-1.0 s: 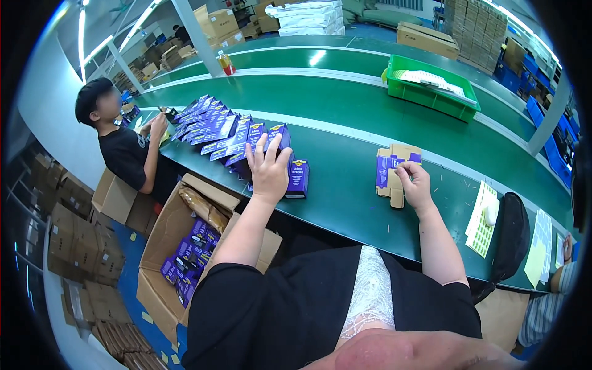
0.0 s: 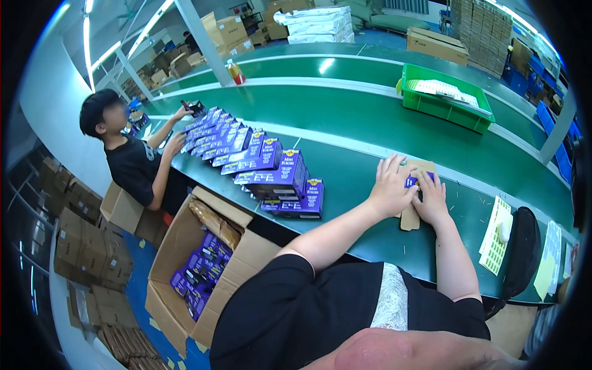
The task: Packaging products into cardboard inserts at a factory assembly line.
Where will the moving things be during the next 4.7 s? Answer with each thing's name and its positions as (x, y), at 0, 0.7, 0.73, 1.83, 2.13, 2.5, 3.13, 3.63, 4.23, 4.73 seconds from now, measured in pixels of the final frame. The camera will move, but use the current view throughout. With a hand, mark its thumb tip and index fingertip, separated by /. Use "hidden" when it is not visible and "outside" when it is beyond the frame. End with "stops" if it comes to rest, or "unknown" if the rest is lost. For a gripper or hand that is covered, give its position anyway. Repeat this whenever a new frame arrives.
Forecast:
purple product box: (413, 188) (401, 189) (402, 188) (404, 185) (405, 187) (407, 196) (407, 198) (401, 195) stops
left hand: (413, 189)/(415, 169) (398, 185)/(396, 167) (396, 182)/(393, 164) (403, 182)/(402, 167) (401, 179)/(400, 172) (405, 187)/(405, 179) (405, 184)/(408, 177) (401, 182)/(403, 177) (404, 189)/(407, 181) (403, 189)/(407, 180)
right hand: (414, 192)/(420, 177) (414, 191)/(415, 181) (414, 191)/(415, 180) (421, 185)/(422, 174) (427, 180)/(424, 173) (426, 181)/(423, 178) (423, 191)/(417, 187) (415, 191)/(415, 181) stops

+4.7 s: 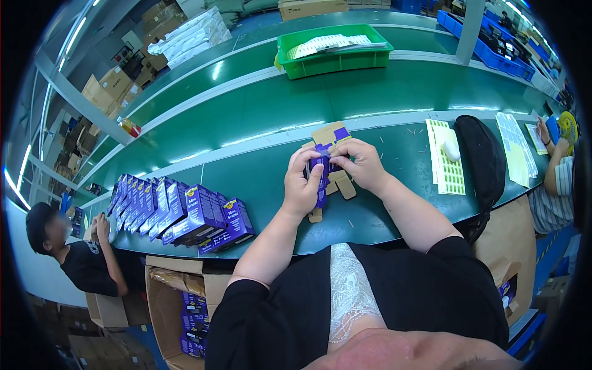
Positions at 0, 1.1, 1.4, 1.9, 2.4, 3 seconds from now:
purple product box: (319, 171) (326, 162) (246, 204) (224, 216) (226, 222) (226, 222)
left hand: (319, 167)/(318, 155) (326, 187)/(305, 159) (264, 224)/(262, 217) (246, 234)/(243, 224) (275, 227)/(279, 217) (253, 282)/(256, 276)
right hand: (336, 161)/(334, 158) (359, 133)/(350, 122) (343, 144)/(340, 135) (334, 158)/(334, 138) (325, 161)/(328, 145) (342, 156)/(335, 143)

